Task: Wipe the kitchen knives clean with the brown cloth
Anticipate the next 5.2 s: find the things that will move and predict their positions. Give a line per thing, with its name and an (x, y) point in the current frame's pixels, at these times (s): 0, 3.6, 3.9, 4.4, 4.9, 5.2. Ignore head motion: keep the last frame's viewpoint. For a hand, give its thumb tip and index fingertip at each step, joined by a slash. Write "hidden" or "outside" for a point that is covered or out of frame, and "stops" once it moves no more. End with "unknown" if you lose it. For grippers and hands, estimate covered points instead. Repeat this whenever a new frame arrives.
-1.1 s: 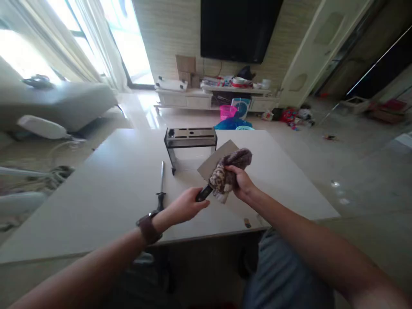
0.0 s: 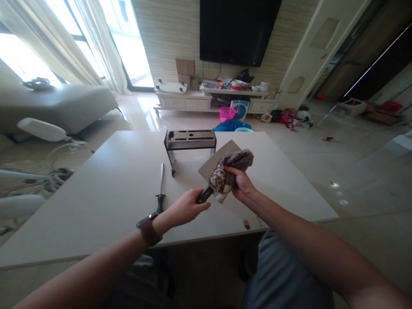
brown patterned cloth: (229, 171) (242, 163) (240, 165) stops
left hand: (211, 204)/(205, 205) (213, 199)/(210, 195) (218, 205)/(210, 208) (219, 208)/(212, 208) stops
right hand: (223, 168)/(224, 164) (236, 161)/(237, 157) (234, 161)/(235, 158) stops

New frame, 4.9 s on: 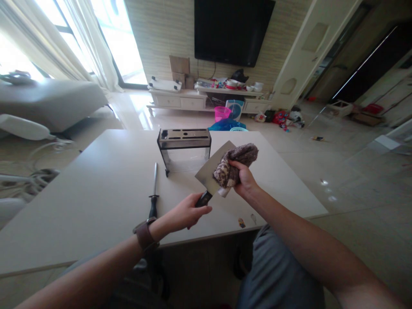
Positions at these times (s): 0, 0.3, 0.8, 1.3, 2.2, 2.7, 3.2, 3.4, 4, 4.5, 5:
steel cleaver with black handle: (212, 172) (212, 172) (213, 175) (210, 169) (208, 168) (207, 169) (208, 167) (208, 160) (208, 165) (207, 161) (208, 165)
brown patterned cloth: (232, 165) (233, 165) (242, 158) (233, 163) (218, 176) (217, 177) (217, 177) (226, 167) (216, 179) (224, 169) (216, 181)
left hand: (213, 208)/(207, 208) (212, 209)/(207, 208) (212, 210)/(207, 210) (212, 204)/(204, 207) (214, 209)/(208, 207) (213, 210)/(209, 207) (213, 208)/(209, 205) (207, 198)/(203, 199) (213, 212)/(208, 210) (203, 199)/(197, 200) (212, 213)/(207, 213)
right hand: (227, 162)/(228, 159) (228, 161)/(228, 158) (236, 156)/(235, 153) (228, 160)/(229, 157) (212, 176)/(212, 172) (212, 176)/(211, 172) (212, 176)/(212, 171) (220, 167)/(221, 161) (207, 182)/(210, 175) (215, 173)/(218, 166) (205, 185)/(209, 177)

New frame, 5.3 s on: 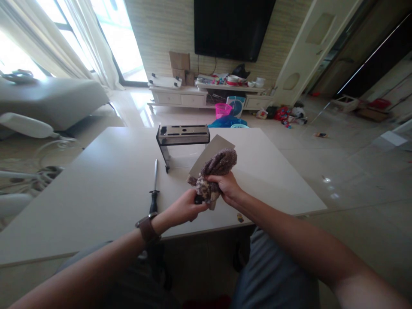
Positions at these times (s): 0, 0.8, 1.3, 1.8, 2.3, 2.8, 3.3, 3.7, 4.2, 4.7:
steel cleaver with black handle: (207, 158) (209, 159) (192, 146) (189, 145) (188, 140) (194, 144) (206, 153) stops
brown patterned cloth: (214, 173) (245, 151) (247, 148) (222, 162) (218, 165) (222, 164) (217, 170) (220, 170) (216, 172) (214, 175)
left hand: (211, 205)/(206, 203) (189, 189)/(188, 189) (189, 185)/(179, 187) (178, 188)/(170, 194) (169, 188)/(164, 200) (182, 191)/(173, 201) (205, 200)/(189, 210) (200, 185)/(190, 192) (205, 196)/(196, 196) (203, 198)/(194, 196)
right hand: (204, 178)/(207, 170) (236, 151)/(240, 146) (243, 145)/(245, 142) (216, 164)/(215, 158) (217, 169)/(214, 163) (222, 167)/(217, 163) (207, 177)/(209, 167) (209, 170)/(213, 162) (207, 173)/(210, 166) (203, 180)/(207, 171)

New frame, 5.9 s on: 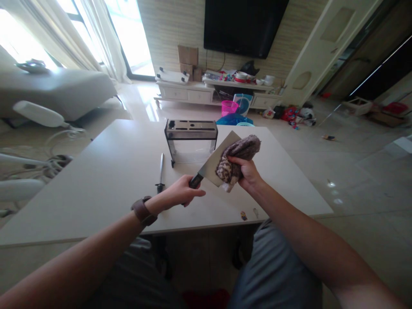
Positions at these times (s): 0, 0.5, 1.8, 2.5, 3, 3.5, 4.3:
steel cleaver with black handle: (216, 160) (221, 169) (217, 159) (199, 130) (193, 137) (194, 143) (190, 145)
brown patterned cloth: (235, 160) (255, 147) (241, 155) (234, 156) (218, 168) (217, 168) (214, 171)
left hand: (206, 193)/(195, 190) (206, 195)/(195, 194) (209, 191)/(200, 188) (195, 169)/(190, 169) (197, 165)/(191, 169) (200, 170)/(193, 174) (199, 177)/(191, 175)
right hand: (227, 158)/(231, 153) (246, 146)/(248, 142) (231, 155)/(234, 150) (235, 155)/(233, 150) (225, 171)/(222, 159) (224, 168)/(221, 159) (227, 164)/(221, 162)

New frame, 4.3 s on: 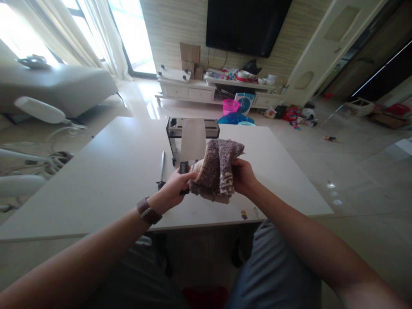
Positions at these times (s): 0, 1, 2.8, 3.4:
steel cleaver with black handle: (192, 143) (196, 121) (199, 124) (207, 122)
brown patterned cloth: (216, 170) (225, 177) (218, 191) (191, 167)
left hand: (202, 175)/(194, 174) (202, 169)/(194, 166) (214, 171)/(206, 171) (184, 156)/(186, 152)
right hand: (229, 163)/(223, 161) (233, 169)/(228, 156) (197, 170)/(199, 168) (217, 167)/(221, 165)

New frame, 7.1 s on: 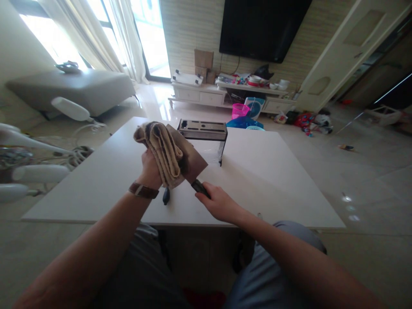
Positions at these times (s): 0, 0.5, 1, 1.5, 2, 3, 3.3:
steel cleaver with black handle: (189, 160) (195, 156) (195, 147) (194, 152) (186, 160) (197, 150) (197, 148)
brown patterned cloth: hidden (166, 158) (184, 162) (175, 158) (152, 144) (192, 173) (191, 171)
right hand: (196, 195)/(201, 198) (203, 196)/(205, 195) (202, 196)/(203, 192) (201, 197)/(204, 195) (200, 202)/(204, 200) (200, 195)/(198, 186) (200, 194)/(197, 186)

